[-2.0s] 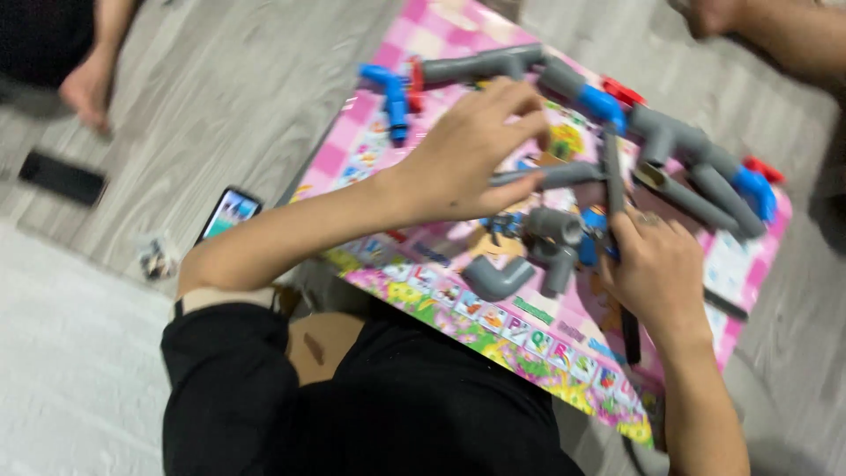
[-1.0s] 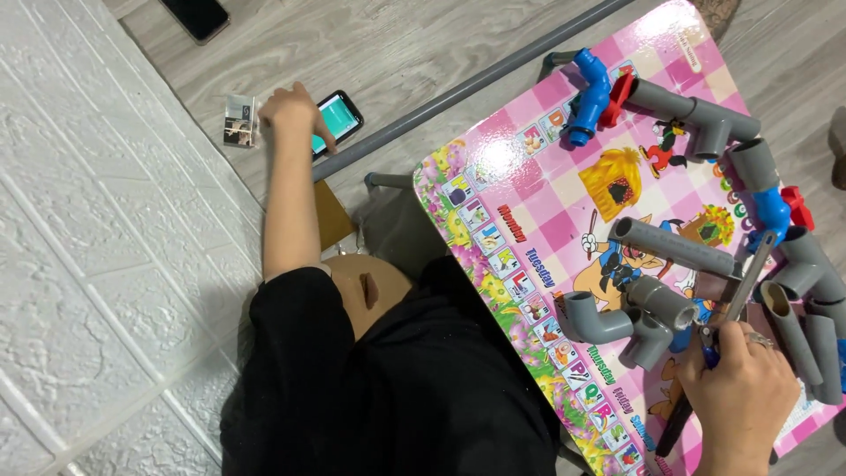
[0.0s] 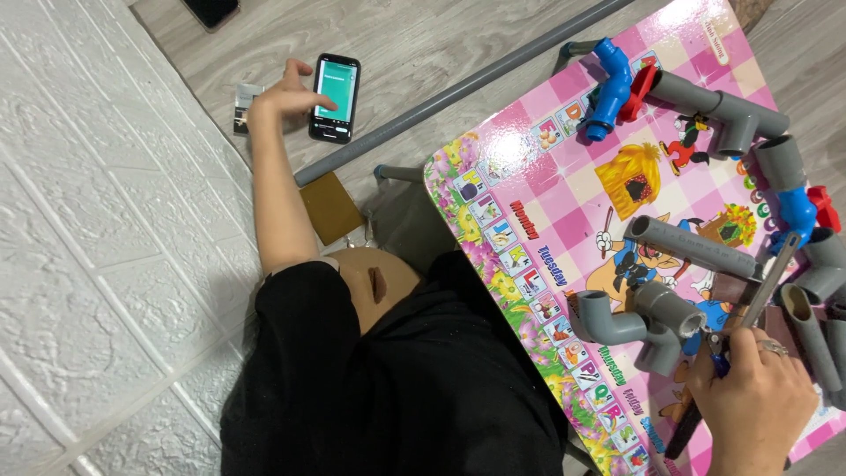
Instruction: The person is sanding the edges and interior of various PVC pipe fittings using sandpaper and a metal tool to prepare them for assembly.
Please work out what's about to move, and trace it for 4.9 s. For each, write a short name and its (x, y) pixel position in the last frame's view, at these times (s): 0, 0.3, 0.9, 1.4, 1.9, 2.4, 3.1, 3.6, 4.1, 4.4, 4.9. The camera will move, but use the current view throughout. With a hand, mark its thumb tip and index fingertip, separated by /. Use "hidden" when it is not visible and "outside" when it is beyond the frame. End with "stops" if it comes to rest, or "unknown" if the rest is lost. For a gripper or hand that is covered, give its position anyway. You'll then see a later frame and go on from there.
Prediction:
smartphone with lit screen: (334, 98) (334, 98) (335, 99) (334, 98) (530, 188) stops
gray PVC threaded coupling: (668, 309) (668, 309) (668, 309) (668, 309) (668, 309) (668, 309) (664, 324) (677, 328) (671, 340) (679, 332) (674, 327)
small blue-handled pliers: (718, 354) (716, 352) (714, 355) (714, 353) (721, 351) (729, 365) (736, 378) (751, 384) (758, 400) (750, 383) (737, 374)
left hand: (327, 107)/(308, 69) (339, 122)/(309, 63) (335, 110)/(312, 62) (334, 114)/(309, 55) (293, 42)/(288, 8) (694, 369)/(805, 328) (729, 348)/(728, 323) (755, 357)/(745, 336) (764, 372)/(742, 356) (777, 359)/(762, 341) (762, 335)/(758, 330)
right hand: (715, 356)/(732, 347) (711, 359)/(731, 345) (713, 357)/(731, 345) (707, 358)/(731, 341) (717, 354)/(738, 347) (730, 369)/(756, 360) (738, 373)/(750, 362) (756, 377)/(764, 371) (778, 391)/(773, 374) (759, 373)/(762, 358) (736, 360)/(746, 356)

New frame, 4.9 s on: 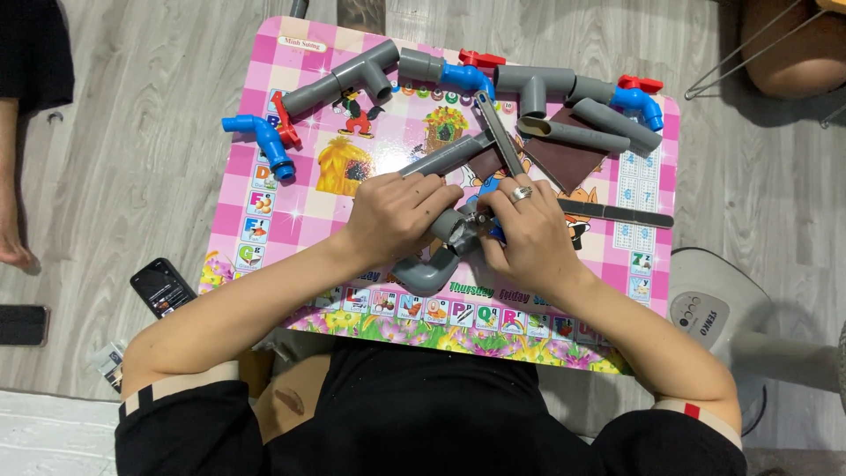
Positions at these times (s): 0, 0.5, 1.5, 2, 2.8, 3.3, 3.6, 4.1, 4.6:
gray PVC threaded coupling: (449, 227) (448, 226) (452, 226) (448, 231) (446, 227) (446, 237) (445, 236) (440, 243) (422, 220)
left hand: (452, 196)/(456, 191) (448, 198)/(457, 190) (447, 203)/(445, 199) (447, 234)/(446, 222) (443, 208)/(449, 201) (440, 231)/(451, 220) (441, 240)/(451, 229) (445, 260)/(455, 255) (444, 243)/(432, 243)
right hand: (481, 217)/(480, 209) (478, 217)/(479, 204) (472, 226)/(479, 217) (480, 229)/(486, 222) (471, 228)/(474, 214) (472, 229)/(477, 225) (475, 225)/(478, 222) (480, 224)/(484, 223) (494, 207)/(506, 208)

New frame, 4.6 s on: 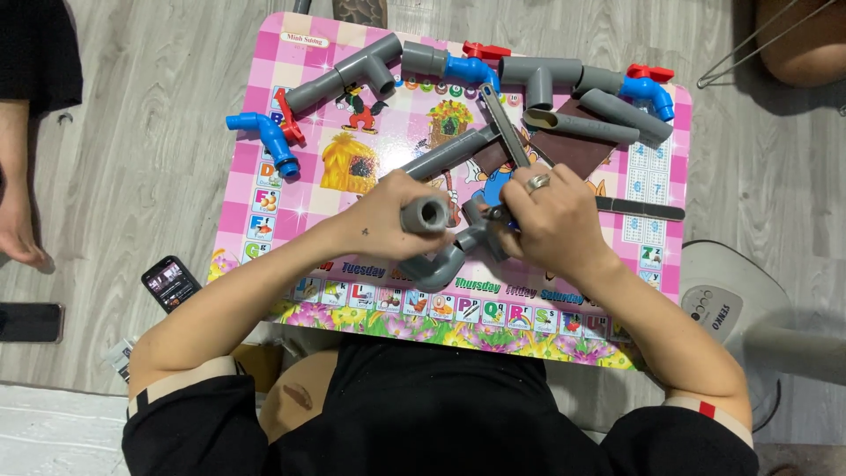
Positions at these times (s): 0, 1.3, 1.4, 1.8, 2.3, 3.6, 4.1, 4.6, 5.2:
gray PVC threaded coupling: (426, 216) (452, 192) (453, 191) (451, 209) (446, 218) (461, 209) (446, 228) (448, 222) (467, 162)
small blue-handled pliers: (500, 214) (489, 196) (488, 192) (491, 206) (497, 211) (501, 207) (490, 221) (494, 213) (527, 177)
left hand: (447, 239)/(434, 238) (441, 197)/(465, 170) (444, 200)/(466, 170) (453, 213)/(459, 180) (435, 230)/(433, 212) (458, 214)/(469, 203) (446, 242)/(461, 235) (460, 228)/(464, 207) (454, 185)/(445, 131)
right hand: (497, 202)/(509, 203) (484, 197)/(477, 165) (484, 197)/(477, 163) (479, 220)/(484, 175) (490, 215)/(494, 188) (486, 213)/(495, 184) (475, 232)/(483, 192) (480, 224)/(488, 183) (510, 180)/(514, 158)

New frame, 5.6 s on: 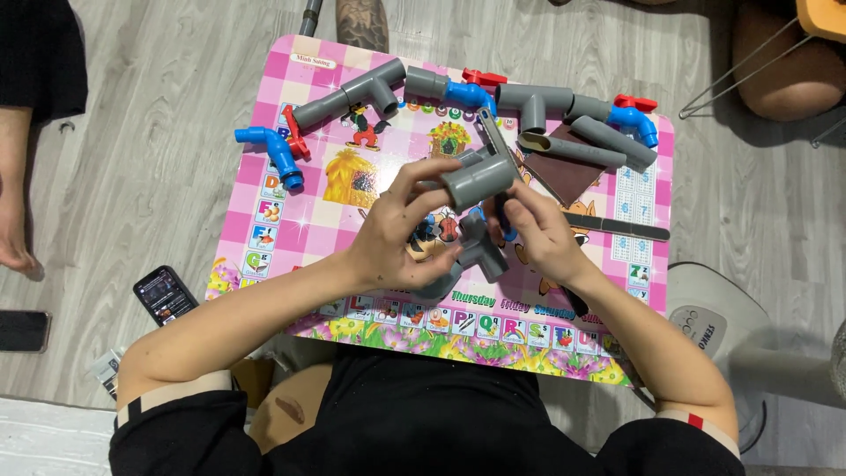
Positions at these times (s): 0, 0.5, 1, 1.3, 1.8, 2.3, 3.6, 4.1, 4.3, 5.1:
gray PVC threaded coupling: (478, 181) (456, 187) (455, 187) (459, 191) (461, 197) (456, 202) (454, 212) (456, 219) (456, 230) (418, 236)
small blue-handled pliers: (505, 216) (514, 216) (515, 215) (515, 212) (515, 210) (511, 210) (500, 228) (494, 241) (499, 256) (507, 231)
left hand: (463, 246)/(469, 191) (441, 204)/(461, 201) (436, 191)/(459, 199) (441, 195)/(463, 203) (451, 201)/(470, 172) (449, 210)/(469, 190) (458, 232)/(467, 198) (457, 242)/(472, 202) (453, 248)/(474, 209) (452, 229)/(454, 218)
right hand: (511, 200)/(483, 211) (494, 217)/(501, 189) (493, 216)/(507, 175) (497, 218)/(513, 171) (499, 214)/(512, 175) (495, 215)/(498, 177) (490, 230)/(485, 221) (506, 233)/(485, 267) (510, 237)/(490, 283) (491, 225)/(483, 214)

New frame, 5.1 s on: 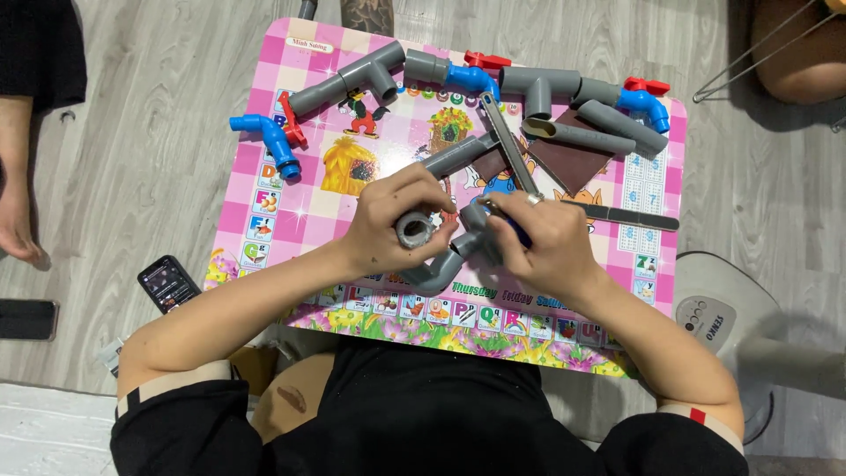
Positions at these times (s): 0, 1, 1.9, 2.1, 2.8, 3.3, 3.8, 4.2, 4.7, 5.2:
gray PVC threaded coupling: (415, 229) (406, 222) (406, 200) (405, 198) (411, 222) (414, 222) (414, 223) (413, 229) (415, 236) (413, 238)
small blue-handled pliers: (508, 222) (487, 226) (488, 219) (490, 217) (479, 219) (481, 225) (477, 218) stops
left hand: (450, 220)/(452, 209) (457, 214)/(462, 209) (462, 212)/(455, 193) (463, 208)/(456, 191) (457, 202)/(461, 201) (457, 197)/(463, 202) (454, 195)/(463, 205) (453, 199)/(462, 210) (454, 209)/(462, 217) (452, 207)/(460, 216)
right hand: (491, 216)/(483, 205) (473, 225)/(470, 200) (478, 217)/(476, 181) (479, 215)/(482, 181) (485, 217)/(466, 238) (484, 213)/(467, 245) (485, 214)/(468, 243) (484, 216)/(466, 237) stops

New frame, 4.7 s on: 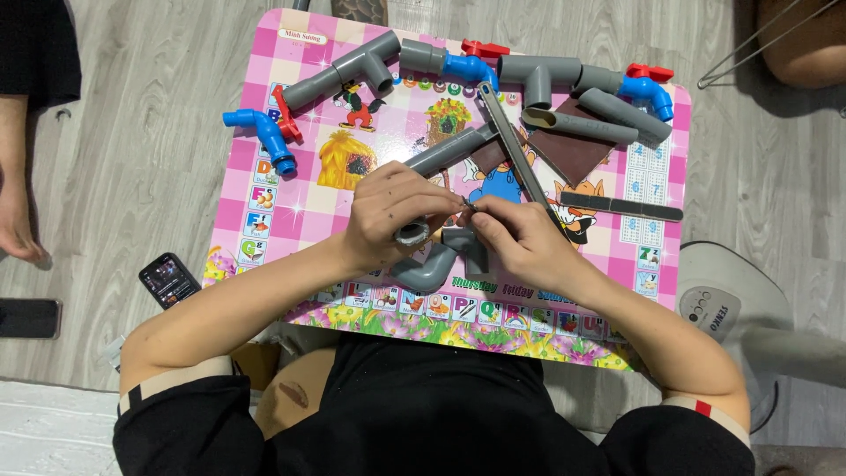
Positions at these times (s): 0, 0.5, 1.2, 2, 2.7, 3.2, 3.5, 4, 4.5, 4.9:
gray PVC threaded coupling: (411, 233) (409, 235) (410, 234) (408, 233) (410, 234) (409, 233) (412, 234) (412, 229) (405, 211) (401, 211)
left hand: (451, 204)/(459, 212) (449, 203)/(457, 212) (451, 205)/(459, 214) (448, 198)/(459, 207) (452, 203)/(460, 205) (451, 201)/(460, 207) (451, 202)/(461, 209) (455, 201)/(460, 205) (453, 199)/(456, 192) (450, 197)/(449, 190)
right hand: (481, 211)/(461, 229) (481, 213)/(460, 233) (479, 216)/(464, 238) (488, 213)/(461, 233) (488, 212)/(463, 233) (486, 210)/(465, 235) (483, 212)/(467, 237) (480, 214)/(471, 223) (472, 216)/(471, 207) (474, 215)/(471, 201)

